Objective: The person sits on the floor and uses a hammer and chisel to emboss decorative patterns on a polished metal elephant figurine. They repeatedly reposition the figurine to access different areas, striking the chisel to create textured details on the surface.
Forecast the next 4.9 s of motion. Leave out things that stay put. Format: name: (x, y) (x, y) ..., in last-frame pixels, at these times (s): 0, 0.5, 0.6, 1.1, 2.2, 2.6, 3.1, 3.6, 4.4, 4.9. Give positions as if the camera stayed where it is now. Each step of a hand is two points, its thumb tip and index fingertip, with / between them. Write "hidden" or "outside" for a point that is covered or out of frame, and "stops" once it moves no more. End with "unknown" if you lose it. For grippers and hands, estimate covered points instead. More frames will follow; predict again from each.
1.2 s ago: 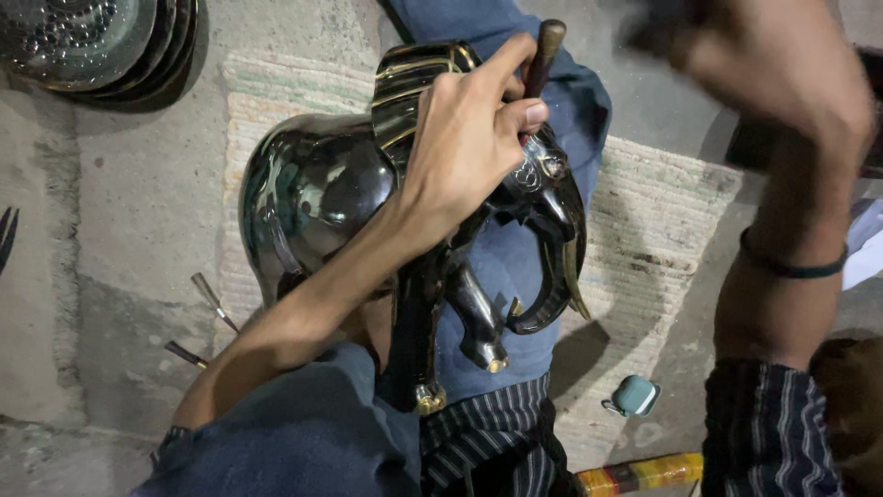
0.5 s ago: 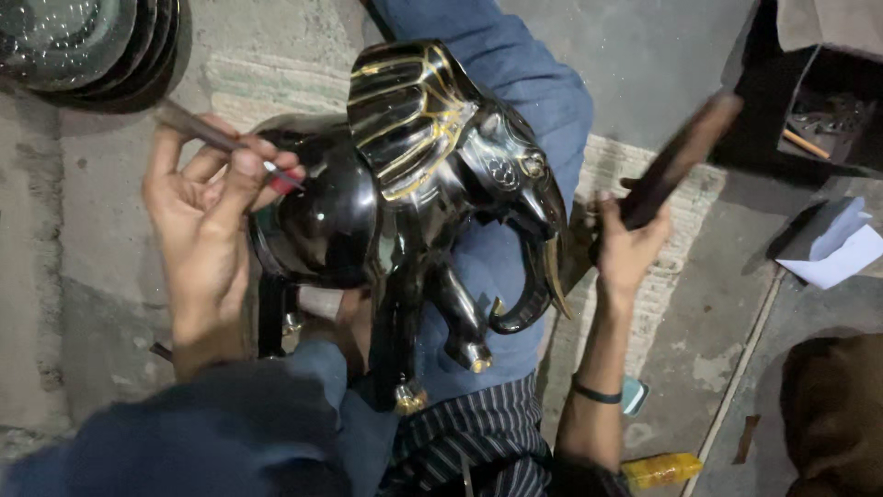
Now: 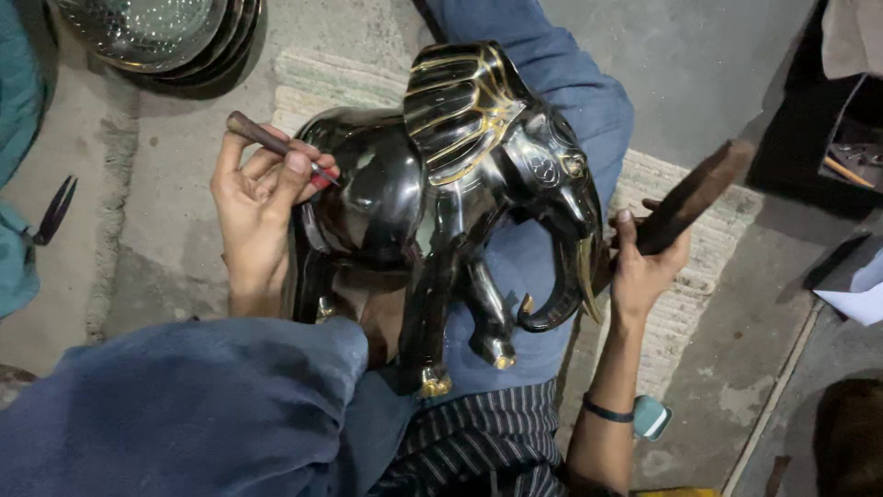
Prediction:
black and gold metal elephant figurine: (448, 200) (448, 200) (448, 200) (448, 200) (417, 160) (408, 156) (408, 180) (394, 205) (451, 233) (428, 241)
small metal chisel: (283, 148) (270, 151) (269, 147) (208, 236) (236, 186) (223, 167) (231, 85) (236, 100) (277, 26) (252, 140)
flat wooden mallet stick: (686, 203) (669, 180) (669, 174) (719, 179) (599, 231) (595, 232) (586, 303) (563, 376) (566, 449) (534, 435)
left hand: (303, 152)/(283, 136) (289, 154)/(269, 139) (286, 150)/(266, 136) (238, 225)/(221, 224) (287, 179)/(236, 170) (270, 151)/(230, 163) (269, 101)/(227, 108) (258, 111)/(255, 102) (298, 22)/(300, 23) outside
right hand: (625, 214)/(654, 205) (618, 195)/(656, 175) (621, 189)/(656, 173) (667, 190)/(665, 207) (563, 247)/(580, 259) (527, 261)/(550, 272) (494, 321)/(520, 335) (470, 385)/(517, 378) (459, 443)/(536, 388) (442, 455)/(506, 371)

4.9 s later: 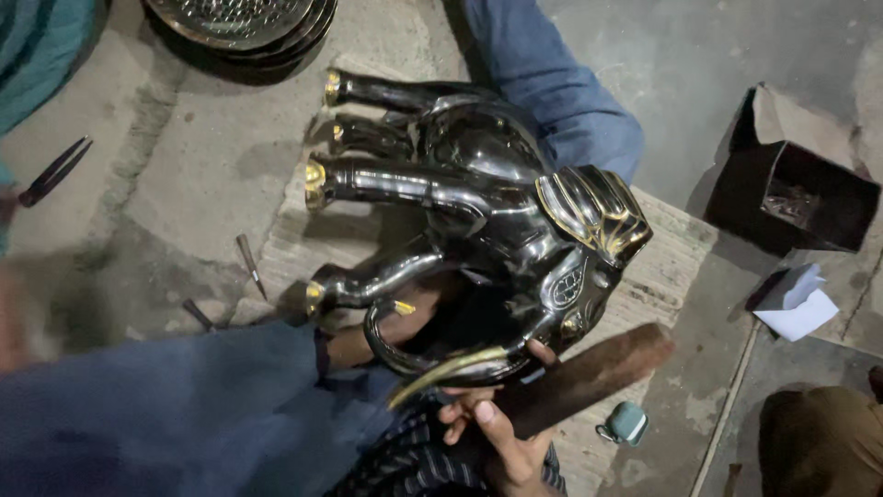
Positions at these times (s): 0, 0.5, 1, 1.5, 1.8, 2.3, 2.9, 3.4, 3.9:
black and gold metal elephant figurine: (497, 210) (473, 218) (462, 212) (453, 215) (453, 215) (415, 283) (438, 273) (468, 272) (469, 281)
small metal chisel: (363, 105) (330, 197) (293, 301) (291, 302) (251, 294) (228, 298) (268, 288) (341, 283) (341, 293)
flat wooden mallet stick: (573, 387) (511, 384) (606, 351) (616, 181) (629, 226) (572, 346) (639, 359) (702, 375) (697, 343)
left hand: outside/(42, 191) outside (287, 289)/(292, 286) (269, 289)/(287, 275) (211, 281)/(249, 302) (209, 274)/(227, 298) (267, 266)/(270, 274) (347, 264)/(361, 273) (358, 271)/(358, 274)
right hand: (490, 406)/(540, 338) (450, 402)/(490, 337) (524, 362)/(549, 337) (602, 199)/(592, 185) (592, 243)/(599, 219) (534, 355)/(546, 331) (575, 375)/(598, 347) (618, 391)/(635, 374) (641, 373)/(649, 346)

